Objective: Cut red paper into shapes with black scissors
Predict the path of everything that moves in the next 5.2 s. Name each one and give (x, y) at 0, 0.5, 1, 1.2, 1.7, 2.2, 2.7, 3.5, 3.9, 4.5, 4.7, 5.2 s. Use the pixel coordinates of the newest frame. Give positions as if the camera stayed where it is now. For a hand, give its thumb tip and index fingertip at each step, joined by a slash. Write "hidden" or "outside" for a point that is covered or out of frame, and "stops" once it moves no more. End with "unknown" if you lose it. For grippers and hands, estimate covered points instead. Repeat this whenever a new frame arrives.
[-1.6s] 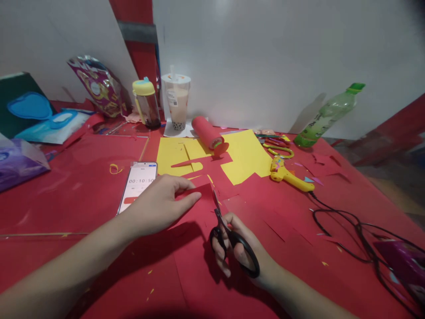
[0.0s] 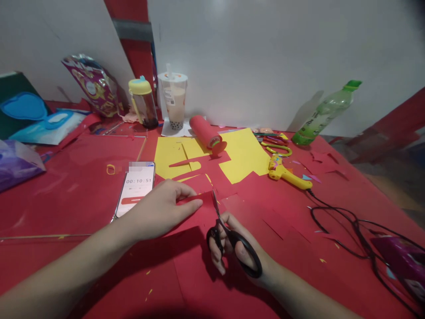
black-handled scissors: (226, 232) (225, 230) (224, 231) (224, 231) (224, 231) (226, 230) (239, 221) (252, 210) (256, 209) (247, 214) (249, 211) (245, 215)
small red paper strip: (205, 205) (205, 204) (204, 204) (205, 204) (205, 204) (204, 205) (211, 230) (211, 206) (215, 202) (214, 202) stops
left hand: (203, 202)/(192, 218) (204, 200)/(196, 214) (202, 200)/(194, 214) (203, 199)/(194, 214) (203, 199)/(192, 214) (203, 199)/(192, 214) (214, 238)/(221, 219) (193, 177)/(187, 189) (218, 204)/(204, 241) (215, 202)/(203, 226) (207, 197)/(201, 177) (213, 217)/(219, 211)
right hand: (240, 247)/(225, 237) (236, 244)/(225, 236) (234, 245)/(226, 237) (233, 246)/(226, 236) (231, 244)/(225, 235) (231, 244)/(229, 232) (218, 231)/(233, 222) (231, 209)/(251, 211) (233, 208)/(252, 210) (227, 215)/(241, 214) (228, 212)/(244, 213) (226, 216)/(242, 215)

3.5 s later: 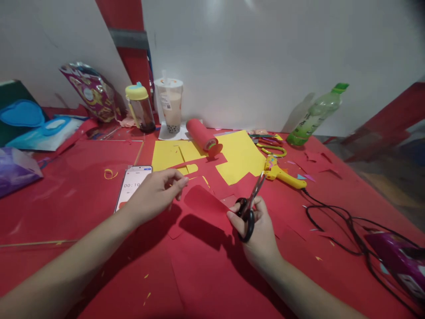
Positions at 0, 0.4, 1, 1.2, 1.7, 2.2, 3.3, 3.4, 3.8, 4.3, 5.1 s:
black-handled scissors: (248, 210) (251, 209) (242, 214) (245, 211) (241, 216) (236, 218) (220, 231) stops
small red paper strip: (208, 207) (211, 204) (211, 204) (213, 201) (211, 201) (208, 200) (192, 177) stops
left hand: (189, 179)/(184, 192) (214, 205)/(200, 242) (211, 204)/(200, 227) (204, 199)/(197, 179) (209, 218)/(215, 213) (201, 216)/(211, 210) (190, 196)/(197, 187) (191, 197)/(198, 188) (192, 199)/(200, 190) stops
right hand: (227, 210)/(246, 211) (229, 209)/(247, 210) (223, 216)/(237, 214) (224, 213)/(240, 214) (222, 217)/(238, 216) (218, 219)/(236, 218) (224, 239)/(219, 237) stops

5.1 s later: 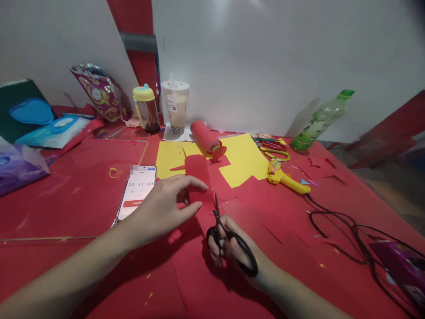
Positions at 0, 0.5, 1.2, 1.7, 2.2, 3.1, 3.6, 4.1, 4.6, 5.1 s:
small red paper strip: (199, 181) (198, 181) (198, 181) (201, 189) (201, 188) (200, 187) (203, 192) (205, 199) stops
left hand: (197, 201)/(205, 192) (196, 201)/(204, 192) (198, 201)/(204, 191) (200, 206)/(207, 196) (200, 204)/(206, 194) (200, 204)/(205, 194) (200, 209)/(208, 198) (203, 213)/(211, 202) stops

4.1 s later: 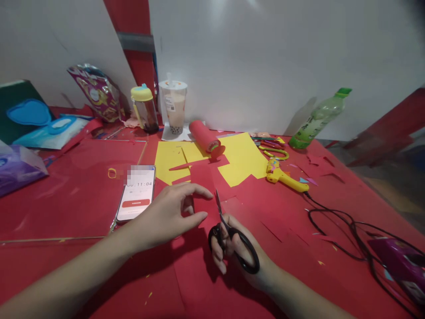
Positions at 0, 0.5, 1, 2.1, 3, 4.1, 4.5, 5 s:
small red paper strip: (204, 198) (204, 199) (205, 197) (208, 207) (212, 208) stops
left hand: (201, 212)/(210, 201) (202, 212)/(211, 198) (204, 211)/(210, 198) (205, 220)/(213, 206) (209, 223)/(216, 205) stops

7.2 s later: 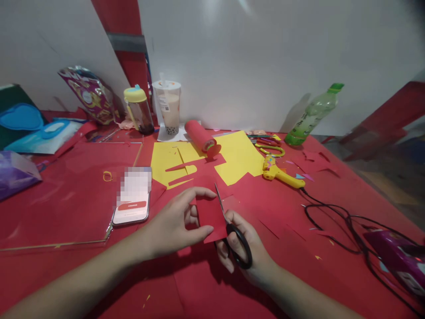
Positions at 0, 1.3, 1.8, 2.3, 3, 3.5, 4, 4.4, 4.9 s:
small red paper strip: (211, 212) (213, 218) (217, 225) (216, 224) (217, 224) (215, 221) (215, 220) (215, 219) (217, 222)
left hand: (210, 226)/(214, 200) (213, 238)/(218, 201) (217, 249)/(223, 207) (218, 248)/(224, 206) (217, 246)/(223, 205) (214, 240)/(220, 198) (214, 237)/(220, 198) (215, 237)/(219, 198) (216, 243)/(222, 201)

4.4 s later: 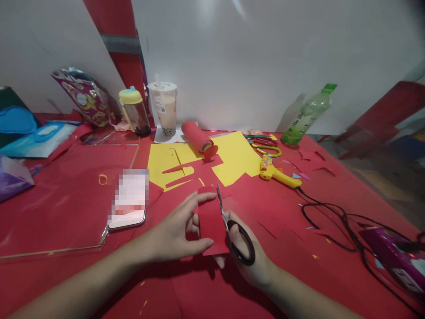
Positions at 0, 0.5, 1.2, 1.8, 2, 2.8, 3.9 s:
small red paper strip: (212, 222) (214, 224) (213, 224) (211, 224) (211, 226) (207, 225) (199, 227)
left hand: (212, 239)/(216, 200) (213, 246)/(219, 203) (213, 245)/(219, 202) (211, 244)/(218, 200) (210, 246)/(219, 202) (204, 245)/(215, 202) (188, 248)/(208, 201)

